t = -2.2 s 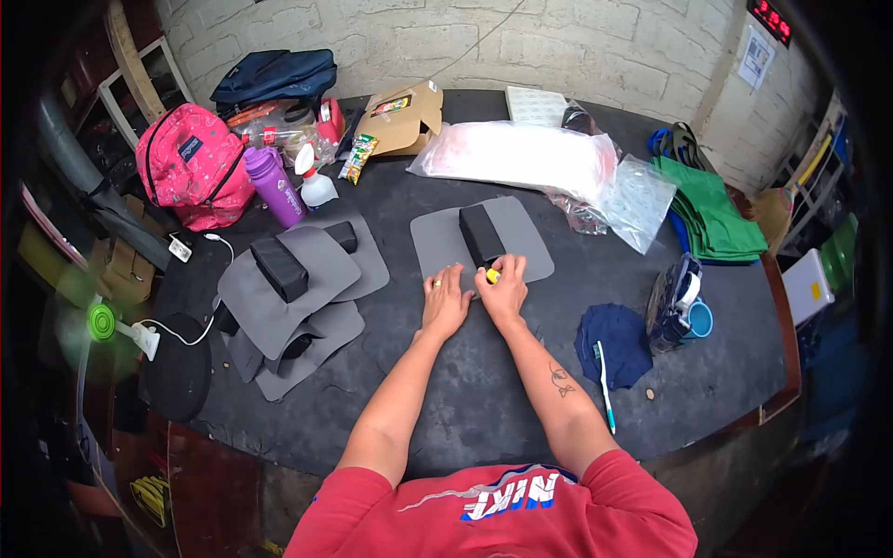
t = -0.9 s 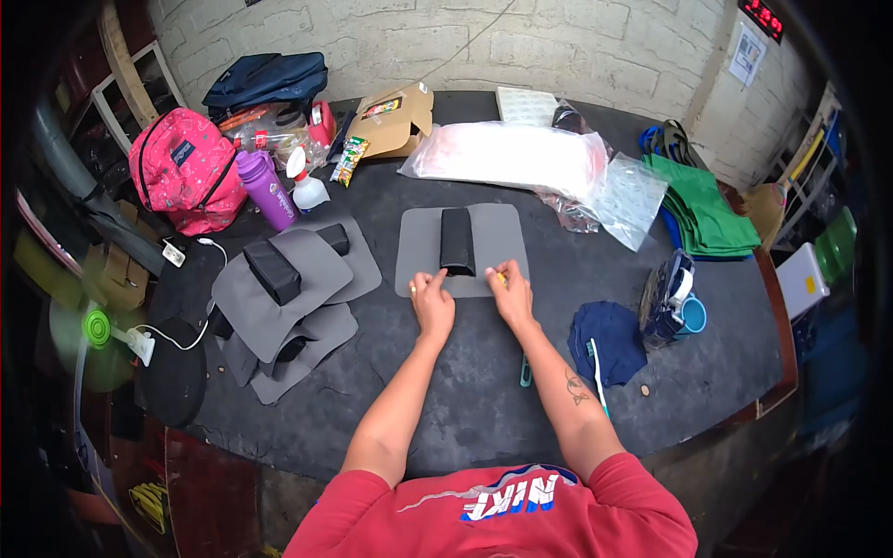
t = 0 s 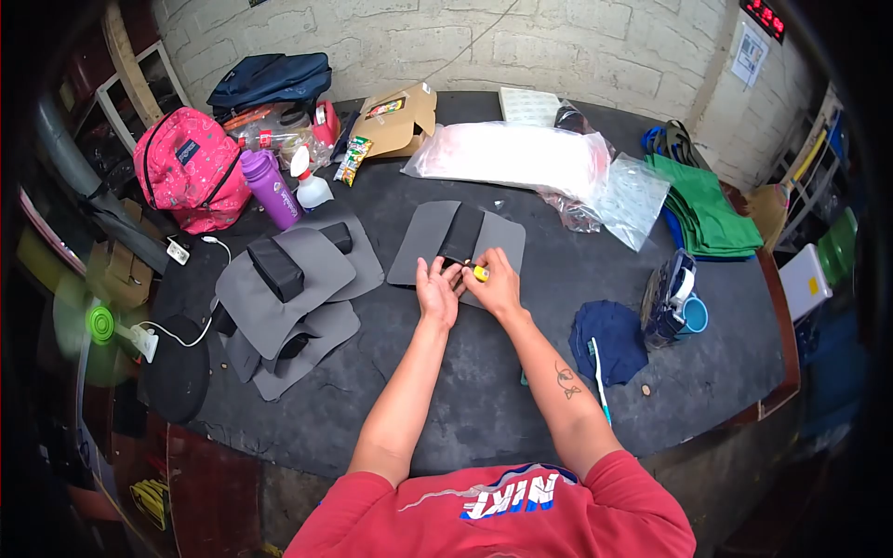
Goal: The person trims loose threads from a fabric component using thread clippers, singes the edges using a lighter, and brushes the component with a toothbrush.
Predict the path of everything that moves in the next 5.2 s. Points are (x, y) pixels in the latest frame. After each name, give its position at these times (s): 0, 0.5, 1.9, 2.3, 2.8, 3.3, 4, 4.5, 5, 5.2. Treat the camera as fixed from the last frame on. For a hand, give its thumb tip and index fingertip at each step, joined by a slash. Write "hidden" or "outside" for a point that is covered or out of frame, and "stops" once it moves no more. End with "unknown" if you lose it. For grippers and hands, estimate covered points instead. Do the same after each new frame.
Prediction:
gray fabric panel with black pocket: (459, 240) (468, 231) (457, 249) (457, 245) (457, 245) (458, 241) (456, 289) (467, 310) stops
yellow lighter: (480, 273) (480, 263) hidden (455, 294) (460, 292) (540, 334) stops
white and teal toothbrush: (600, 379) (600, 379) (600, 379) (600, 379) (600, 379) (599, 377) (569, 317) (482, 311) (489, 319) (487, 318)
left hand: (418, 258)/(444, 252) (437, 257)/(459, 248) (427, 302)/(422, 272) (425, 300)/(423, 274) (421, 297)/(418, 280) (431, 257)/(448, 255) (405, 297)/(441, 287) (403, 323)/(449, 321) (414, 325)/(462, 330) (411, 323)/(461, 324)
right hand: (466, 270)/(482, 264) (468, 258)/(485, 253) (470, 289)/(485, 276) (449, 293)/(469, 279) (453, 289)/(478, 276) (594, 391)/(612, 382) (581, 332)/(577, 320) (490, 306)/(501, 295) (501, 312)/(513, 297) (497, 313)/(510, 300)

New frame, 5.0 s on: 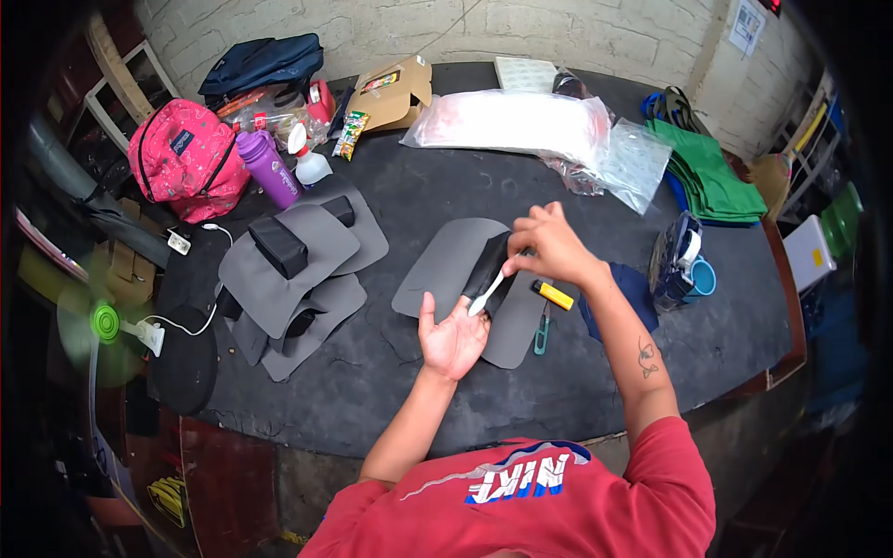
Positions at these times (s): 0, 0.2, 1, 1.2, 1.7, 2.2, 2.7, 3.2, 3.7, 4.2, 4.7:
gray fabric panel with black pocket: (481, 275) (479, 274) (466, 284) (468, 279) (470, 276) (462, 282) (457, 286) (453, 286) (452, 285) (445, 290) (446, 290)
white and teal toothbrush: (498, 280) (496, 279) (554, 230) (524, 284) (507, 289) (504, 295) (542, 251) (517, 265) (489, 294) (503, 283) (503, 281)
left hand: (422, 291)/(471, 292) (419, 289)/(470, 287) (427, 287)/(460, 284) (417, 284)/(454, 267) (403, 279)/(460, 260) unknown
right hand: (510, 273)/(521, 258) (505, 274)/(518, 261) (556, 231)/(555, 244) (519, 282)/(533, 286) (505, 291)/(530, 282) (498, 302)/(524, 287) (550, 266)/(552, 261) (527, 286)/(520, 268) (508, 310)/(494, 294) (516, 304)/(503, 286) (519, 295)/(508, 283)

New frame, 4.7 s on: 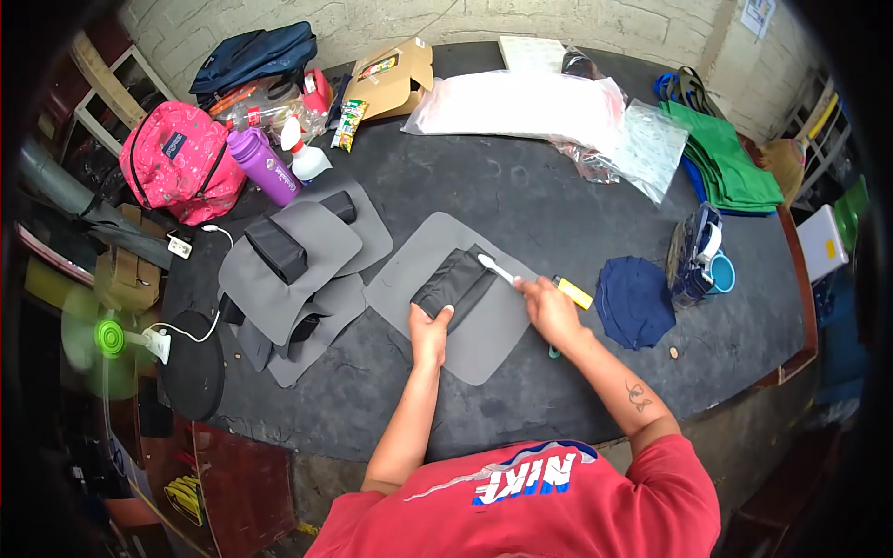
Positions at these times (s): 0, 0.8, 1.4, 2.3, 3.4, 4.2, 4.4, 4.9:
gray fabric panel with black pocket: (455, 290) (454, 288) (455, 289) (448, 292) (466, 316) (481, 295) (485, 316) (485, 340)
white and teal toothbrush: (515, 282) (484, 285) (492, 277) (603, 278) stops
left hand: (449, 306)/(434, 288) (449, 307)/(434, 291) (450, 306)/(435, 287) (384, 322)/(367, 316) (471, 303)/(472, 252) (359, 290)/(363, 289) (366, 303)/(368, 304) (371, 326)/(372, 325)
right hand: (532, 294)/(520, 281) (501, 296)/(489, 287) (508, 285)/(498, 276) (583, 309)/(584, 293) (530, 281)/(526, 269) (560, 287)/(557, 277) (561, 303)/(559, 290) (557, 318)/(559, 309)

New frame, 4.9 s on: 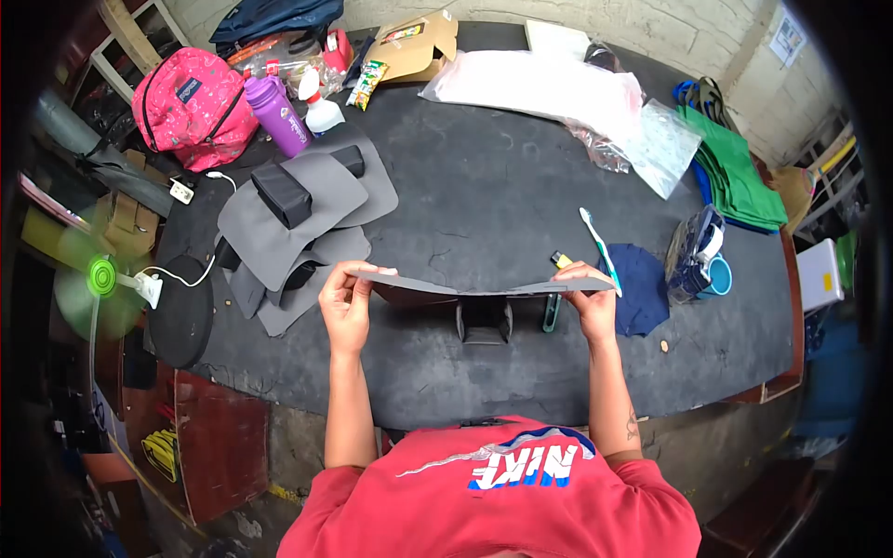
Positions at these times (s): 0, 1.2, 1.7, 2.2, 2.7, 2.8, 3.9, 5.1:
gray fabric panel with black pocket: (483, 301) (462, 286) (469, 280) (466, 282) (468, 279) (468, 279) (474, 256) (477, 250)
left hand: (371, 271)/(372, 271) (395, 292)/(387, 269) (447, 340)/(462, 324) (454, 333)/(452, 330) (456, 331)/(455, 328) (455, 329)/(454, 327) (452, 309)/(466, 294) (465, 291)/(464, 292)
right hand: (556, 288)/(559, 279) (549, 281)/(556, 262) (494, 324)/(501, 311) (493, 320)/(499, 312) (493, 324)/(498, 313) (493, 323)/(499, 313) (498, 295)/(505, 281) (499, 299)/(504, 286)

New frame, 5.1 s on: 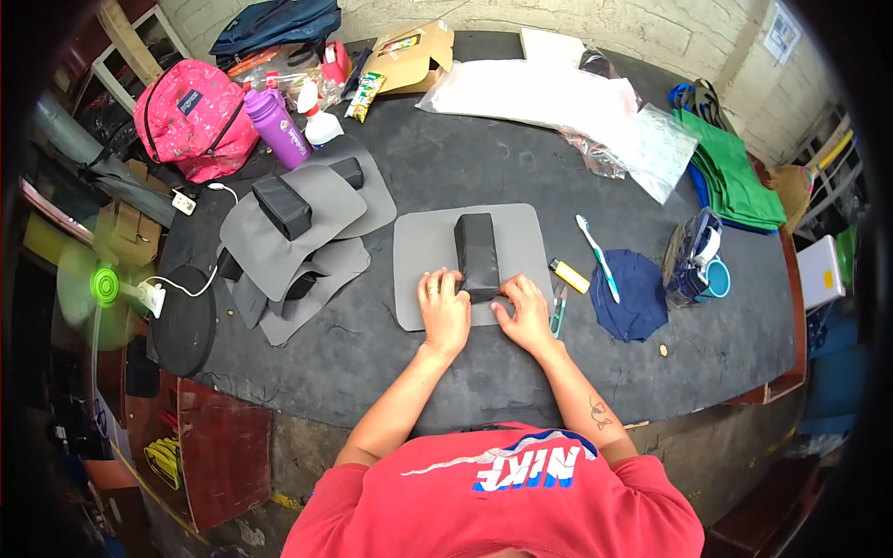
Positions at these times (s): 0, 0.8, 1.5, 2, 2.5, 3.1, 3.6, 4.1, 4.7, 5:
gray fabric panel with black pocket: (474, 259) (465, 267) (459, 261) (459, 261) (460, 264) (462, 264) (460, 264) (460, 264) (486, 297) (488, 306)
green thread clippers: (558, 311) (558, 311) (558, 311) (563, 306) (511, 324) (488, 308) (496, 324) (531, 325) (584, 327) (584, 327)
left hand: (463, 300)/(462, 300) (455, 313)/(461, 309) (456, 309)/(448, 303) (458, 310)/(456, 305) (461, 312)/(459, 310) (462, 322)/(461, 319) (432, 324)/(430, 320) (390, 288)/(360, 280) (409, 285)/(399, 253) (409, 300)/(369, 250)
right hand: (497, 307)/(501, 294) (490, 305)/(496, 290) (545, 298)/(556, 292) (577, 299)/(579, 286) (512, 332)/(519, 314) (486, 313)/(483, 304) (500, 329)/(501, 314) (538, 289)/(546, 272) (556, 269)/(552, 242) (557, 288)/(552, 281)

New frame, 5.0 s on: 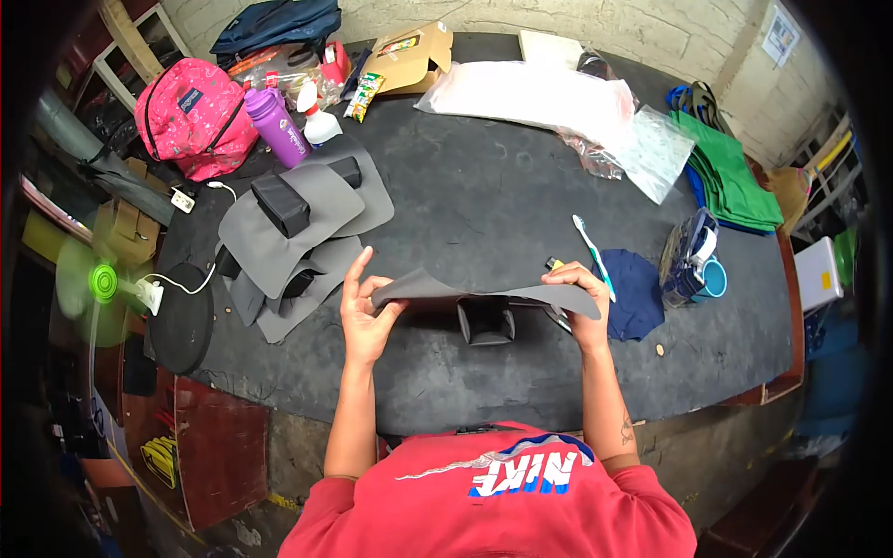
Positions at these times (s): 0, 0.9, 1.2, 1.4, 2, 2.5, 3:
gray fabric panel with black pocket: (484, 303) (466, 311) stops
left hand: (406, 297)/(366, 247) (421, 288)/(406, 257) (485, 313)/(451, 247) (472, 304)/(438, 249) (425, 287)/(419, 273) stops
right hand: (553, 286)/(548, 279) (538, 294)/(544, 267) (489, 348)/(488, 331) (487, 336)/(496, 337) (683, 552)/outside (701, 536)/(700, 544) (698, 537)/(693, 546)

